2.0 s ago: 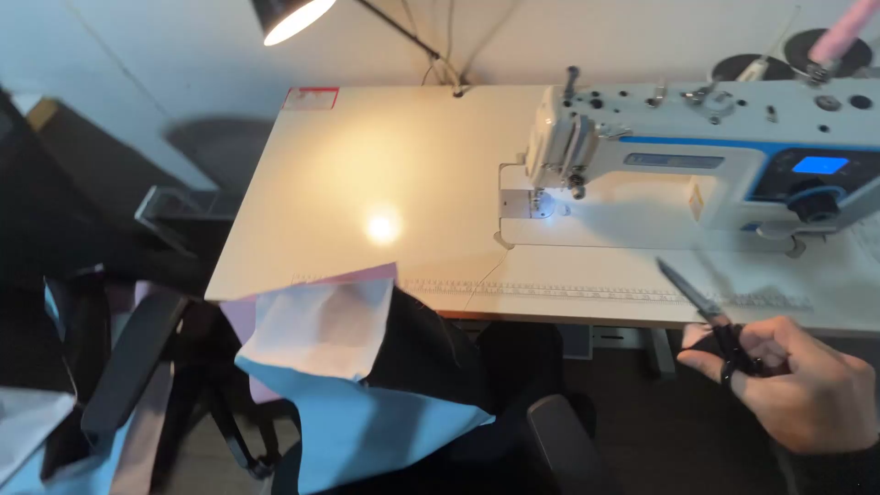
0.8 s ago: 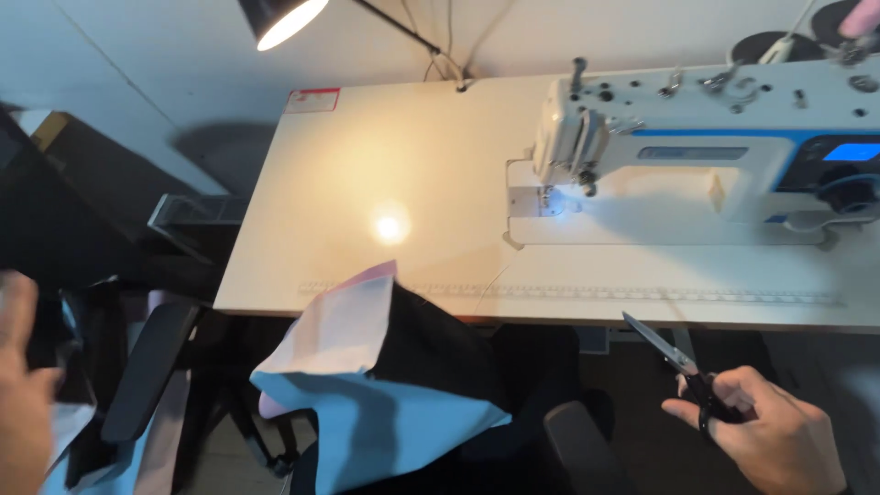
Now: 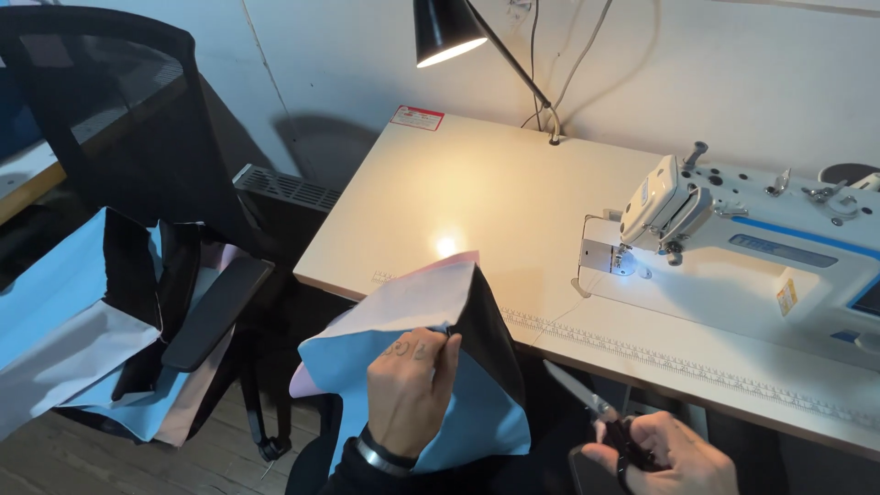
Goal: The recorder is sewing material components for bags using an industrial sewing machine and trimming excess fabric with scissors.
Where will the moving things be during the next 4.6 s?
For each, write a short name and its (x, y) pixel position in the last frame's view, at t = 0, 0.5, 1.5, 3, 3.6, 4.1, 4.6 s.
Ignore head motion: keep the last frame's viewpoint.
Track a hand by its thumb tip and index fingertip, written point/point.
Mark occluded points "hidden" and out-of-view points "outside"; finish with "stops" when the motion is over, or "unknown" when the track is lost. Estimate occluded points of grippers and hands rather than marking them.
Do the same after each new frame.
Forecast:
black-handled scissors: (612, 419) (492, 452) (622, 444) hidden outside outside outside
pink, white, blue and black fabric bag piece: (419, 357) (433, 359) (439, 378) (428, 272) (446, 267) (435, 252) (433, 253)
left hand: (456, 337)/(438, 351) (436, 351)/(429, 365) (315, 360)/(275, 309) (273, 316)/(272, 306) (470, 280)/(506, 276) (519, 329)/(520, 327) (531, 333)/(514, 325)
right hand: (588, 443)/(624, 431) (499, 486)/(490, 471) outside/(604, 461) unknown

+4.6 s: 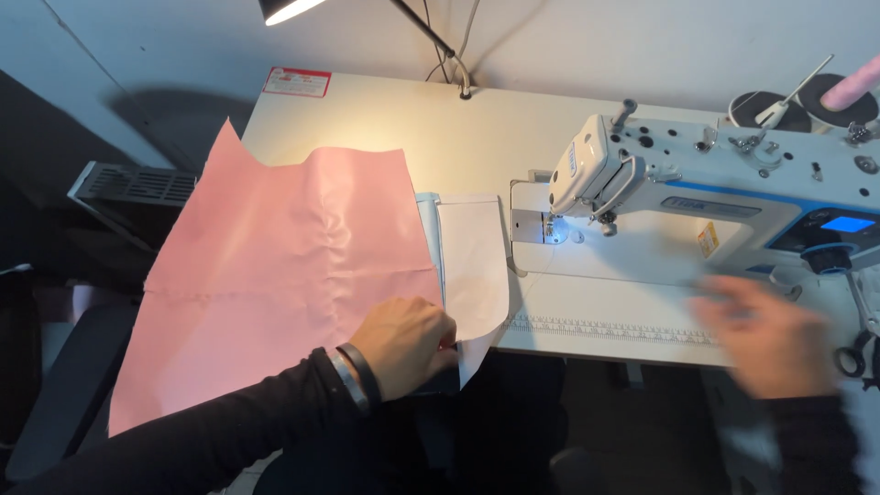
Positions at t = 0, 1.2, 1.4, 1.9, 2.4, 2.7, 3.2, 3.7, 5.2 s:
pink, white, blue and black fabric bag piece: (323, 282) (336, 280) (345, 270) (334, 323) outside outside (352, 483) (365, 491) outside
left hand: (460, 353)/(439, 345) (403, 315)/(442, 298) (417, 304)/(462, 285) (420, 312)/(419, 306) outside outside (397, 443)/(388, 403) (457, 437)/(476, 421) (493, 477)/outside
right hand: (696, 315)/(714, 298) (760, 360)/(770, 364) (566, 431)/(572, 404) (455, 384)/(495, 324) (475, 403)/(493, 372) (448, 436)/(450, 426) (452, 403)/(455, 392) (512, 428)/(538, 414) (535, 438)/(518, 424)

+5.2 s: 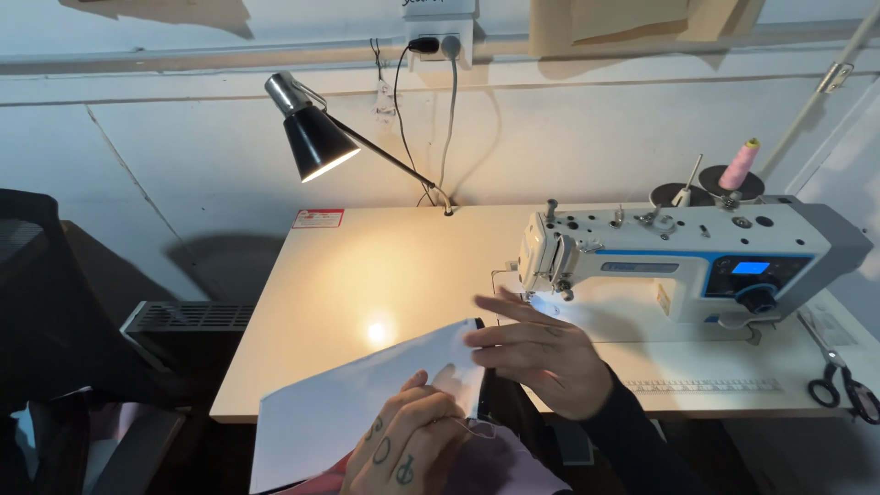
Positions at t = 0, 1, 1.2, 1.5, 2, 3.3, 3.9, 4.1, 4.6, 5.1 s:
pink, white, blue and black fabric bag piece: (392, 426) (420, 432) (426, 435) (430, 438) (422, 457) (411, 454) (410, 451) (416, 452) (455, 422) (502, 403)
left hand: (472, 420)/(460, 428) (477, 400)/(464, 403) (480, 403)/(470, 398) (471, 403)/(463, 398) (471, 408)/(465, 393) (476, 412)/(463, 401) (481, 407)/(472, 397) (475, 410)/(461, 400) (383, 441)/(375, 424) (321, 466)/(314, 446)
right hand: (495, 387)/(482, 376) (490, 383)/(497, 376) (487, 406)/(476, 377) (487, 395)/(490, 376) (487, 393)/(486, 384) (482, 393)/(488, 385) (495, 405)/(487, 375) (493, 395)/(490, 382) (550, 358)/(555, 351) (632, 302)/(632, 309)

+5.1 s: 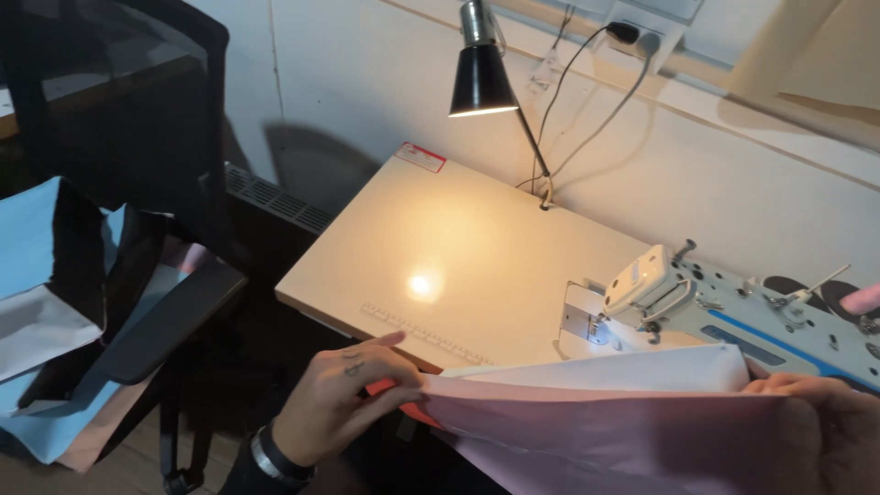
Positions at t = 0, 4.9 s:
pink, white, blue and black fabric bag piece: (605, 426) (513, 338)
left hand: (415, 395)/(416, 374) (606, 327)/(602, 318)

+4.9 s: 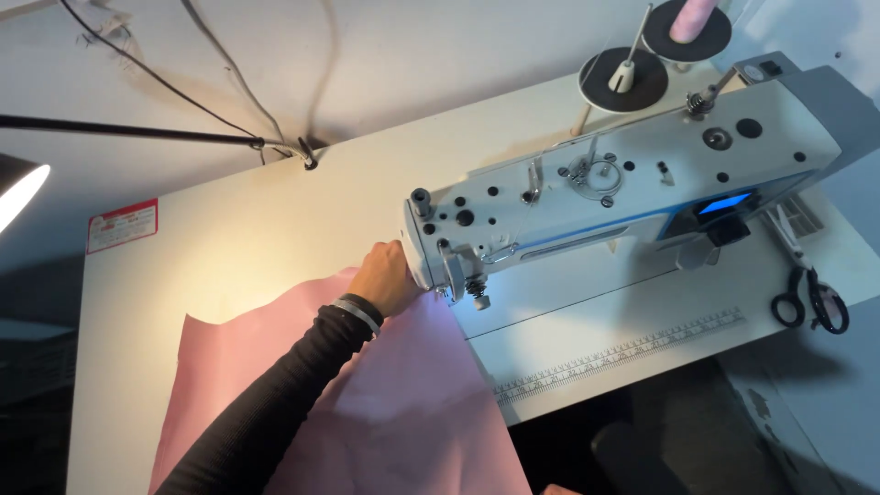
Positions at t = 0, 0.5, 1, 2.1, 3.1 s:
pink, white, blue and black fabric bag piece: (344, 406) (362, 402) (380, 405) (385, 449) (355, 457)
left hand: (430, 280)/(421, 271) (421, 269)/(424, 252) (430, 276)/(439, 248) (326, 352)/(328, 334) (288, 360)/(287, 353)

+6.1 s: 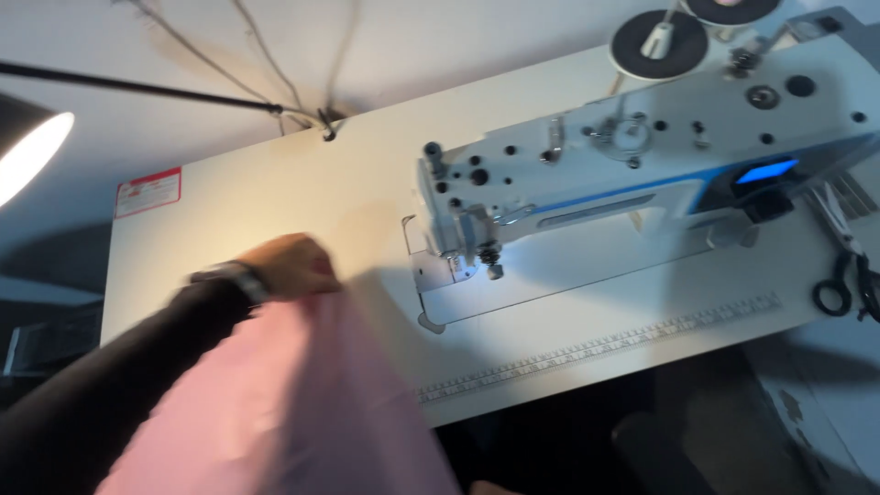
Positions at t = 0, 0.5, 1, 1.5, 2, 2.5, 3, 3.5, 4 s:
pink, white, blue and black fabric bag piece: (289, 419) (356, 382) (387, 409) (387, 401) (396, 392) (400, 394) (399, 388) (393, 396) (402, 391)
left hand: (336, 286)/(329, 282) (415, 252)/(409, 246) (468, 270)/(486, 243) (453, 263)/(464, 239) (449, 266)/(460, 238) (456, 269)/(470, 238) (473, 264)/(482, 238) (452, 269)/(460, 248) (475, 272)/(480, 235)

